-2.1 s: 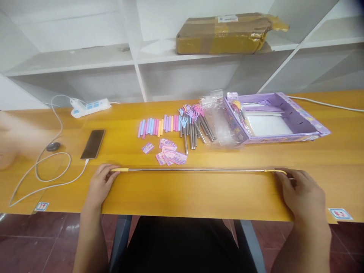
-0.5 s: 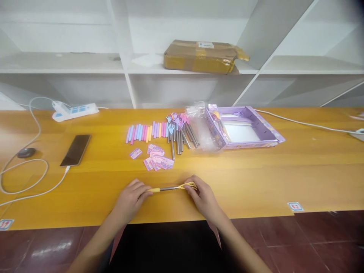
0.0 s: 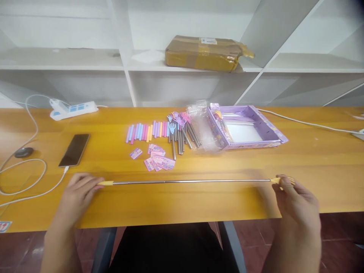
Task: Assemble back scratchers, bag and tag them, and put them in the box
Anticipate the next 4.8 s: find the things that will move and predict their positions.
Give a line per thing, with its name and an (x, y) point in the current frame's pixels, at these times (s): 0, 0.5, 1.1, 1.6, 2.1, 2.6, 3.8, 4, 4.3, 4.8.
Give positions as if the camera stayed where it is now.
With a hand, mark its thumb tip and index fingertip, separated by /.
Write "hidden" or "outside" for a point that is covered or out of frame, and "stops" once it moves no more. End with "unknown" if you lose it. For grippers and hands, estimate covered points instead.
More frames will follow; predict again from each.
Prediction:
yellow telescopic back scratcher: (193, 181) (180, 176) (177, 184) (175, 188) (177, 189) (161, 168) (176, 184) (174, 183) (172, 183) (162, 136)
left hand: (104, 184)/(106, 181) (109, 177)/(107, 177) (151, 191)/(153, 191) (156, 193)/(158, 195) (156, 195)/(156, 194) (79, 189)/(83, 187) (154, 193)/(157, 192) (154, 192)/(156, 192) (154, 193)/(155, 195) (159, 152)/(158, 156)
right hand: (276, 174)/(277, 178) (255, 171)/(258, 170) (203, 182)/(209, 168) (192, 185)/(183, 178) (199, 183)/(188, 178) (333, 181)/(314, 185) (190, 184)/(196, 168) (189, 183)/(191, 169) (190, 184)/(190, 168) (201, 128)/(204, 127)

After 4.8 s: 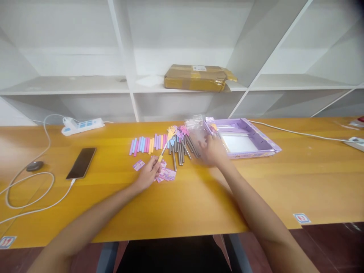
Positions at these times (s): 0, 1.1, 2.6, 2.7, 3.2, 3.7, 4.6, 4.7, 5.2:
yellow telescopic back scratcher: (165, 148) (175, 155) (170, 175) (170, 175) (172, 172) (172, 172) (168, 177) (161, 169) (155, 171)
clear plastic bag: (200, 140) (163, 159) (143, 163) (143, 163) (141, 162) (139, 161) (146, 168) (141, 165) (136, 163)
left hand: (162, 163)/(161, 167) (169, 181)/(169, 182) (145, 167)/(146, 165) (147, 168)/(146, 167) (144, 163)/(142, 163) (143, 162)/(141, 163) (152, 172)/(154, 171) (144, 164)/(145, 165) (134, 159)/(135, 161)
right hand: (200, 141)/(203, 139) (172, 165)/(172, 167) (179, 178)/(174, 177) (179, 179)/(174, 177) (181, 176)/(178, 175) (182, 176)/(179, 175) (176, 181)/(173, 177) (178, 180)/(175, 176) (175, 186)/(172, 181)

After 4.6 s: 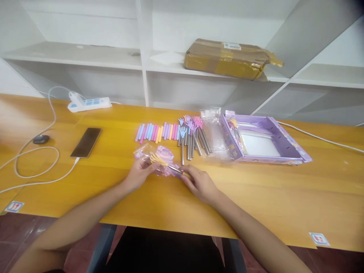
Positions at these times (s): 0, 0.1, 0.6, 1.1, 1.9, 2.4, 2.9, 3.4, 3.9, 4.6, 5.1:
yellow telescopic back scratcher: (173, 169) (167, 161) (161, 162) (156, 163) (151, 160) (149, 156) (153, 160) (151, 157) (154, 158) (157, 159) (174, 175)
clear plastic bag: (151, 158) (146, 153) (141, 150) (146, 153) (145, 153) (145, 152) (148, 154) (144, 149) (149, 150) (153, 151) (174, 170)
left hand: (158, 162)/(159, 161) (149, 154)/(151, 154) (139, 146)/(141, 148) (155, 158)/(157, 163) (168, 176)/(169, 178) (165, 173)/(163, 169) (171, 180)/(168, 177) (175, 190)/(172, 181) (175, 189)/(171, 181) (175, 192)/(170, 184) (175, 219)/(177, 204)
right hand: (182, 175)/(179, 171) (184, 174)/(181, 169) (180, 181)/(178, 175) (178, 193)/(184, 186) (178, 186)/(177, 174) (181, 185)/(175, 184) (180, 185)/(175, 186) (176, 186)/(174, 187) (172, 189)/(176, 173) (175, 184)/(172, 175) (180, 184)/(176, 179)

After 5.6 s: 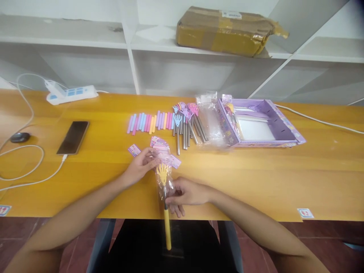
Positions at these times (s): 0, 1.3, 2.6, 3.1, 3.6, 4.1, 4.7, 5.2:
pink and purple paper tag: (175, 162) (177, 155) (178, 149) (178, 150) stops
left hand: (160, 161)/(158, 158) (155, 155)/(159, 154) (161, 171)/(173, 152) (158, 170)/(172, 153) (156, 166)/(172, 152) (155, 166)/(170, 151) stops
right hand: (166, 203)/(170, 203) (181, 159)/(182, 159) (186, 150)/(185, 150) (185, 151)/(185, 150) (184, 151)/(184, 151) (184, 152)/(182, 150) (185, 152)/(179, 149) (185, 151)/(179, 148)

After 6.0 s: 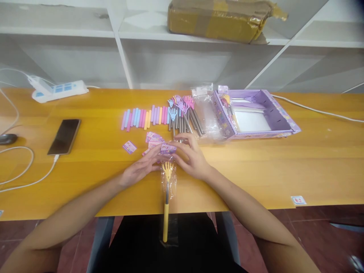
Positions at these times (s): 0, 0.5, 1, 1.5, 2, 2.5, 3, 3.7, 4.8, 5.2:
yellow telescopic back scratcher: (167, 199) (168, 199) (167, 199) (166, 199) (165, 201) (163, 203) (163, 202) (163, 202) (167, 185) (233, 100)
clear plastic bag: (168, 197) (169, 197) (168, 197) (167, 197) (166, 198) (164, 200) (164, 200) (164, 200) (167, 182) (236, 93)
pink and purple paper tag: (168, 149) (168, 152) (167, 154) (166, 154) (164, 155) (160, 153) (160, 154) (161, 156) (153, 140) (253, 38)
left hand: (150, 160)/(165, 145) (151, 162)/(166, 144) (151, 161)/(167, 143) (150, 159)/(160, 140) (151, 155)/(162, 147) (157, 157)/(160, 152) (157, 158)/(159, 151) (157, 159)/(158, 153) (147, 149)/(147, 141) (146, 149)/(152, 146)
right hand: (174, 155)/(167, 143) (174, 156)/(165, 147) (172, 159)/(164, 150) (176, 156)/(166, 147) (176, 163)/(162, 162) (170, 172)/(154, 165) (172, 168)/(157, 165) (179, 163)/(168, 162) (167, 172)/(166, 172) (238, 91)/(238, 98)

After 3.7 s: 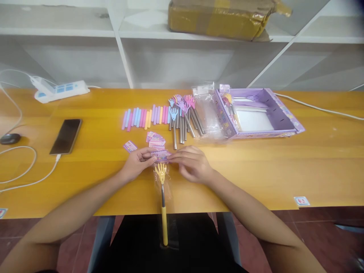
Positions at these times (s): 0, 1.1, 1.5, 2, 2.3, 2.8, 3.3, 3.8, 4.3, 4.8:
yellow telescopic back scratcher: (163, 202) (167, 185) (234, 99) (233, 111) stops
clear plastic bag: (164, 200) (168, 182) (237, 92) (232, 108) stops
pink and purple paper tag: (161, 155) (153, 140) (255, 35) (223, 85) stops
purple handle sleeve: (124, 120) (124, 120) (124, 120) (124, 120) (124, 120) (124, 120) (124, 120) (124, 120) (124, 120) (115, 125)
purple-claw metal back scratcher: (188, 119) (188, 119) (188, 119) (188, 119) (188, 119) (188, 119) (188, 117) (190, 120) (195, 116) (243, 84)
left hand: (157, 158)/(158, 153) (147, 149)/(147, 141) (146, 149)/(152, 146) (149, 153)/(154, 148) (150, 153)/(154, 149) (150, 153)/(152, 150) (140, 145)/(142, 141) (135, 138)/(134, 134) (120, 121)/(115, 118) (113, 131)/(115, 126)
right hand: (179, 164)/(168, 162) (167, 172)/(166, 172) (239, 91)/(239, 98) (236, 105)/(236, 103) (234, 106)/(231, 106) (212, 101)/(206, 96) (184, 120)/(184, 122) (182, 120)/(185, 121) (188, 113)/(193, 116) (217, 98)/(220, 108)

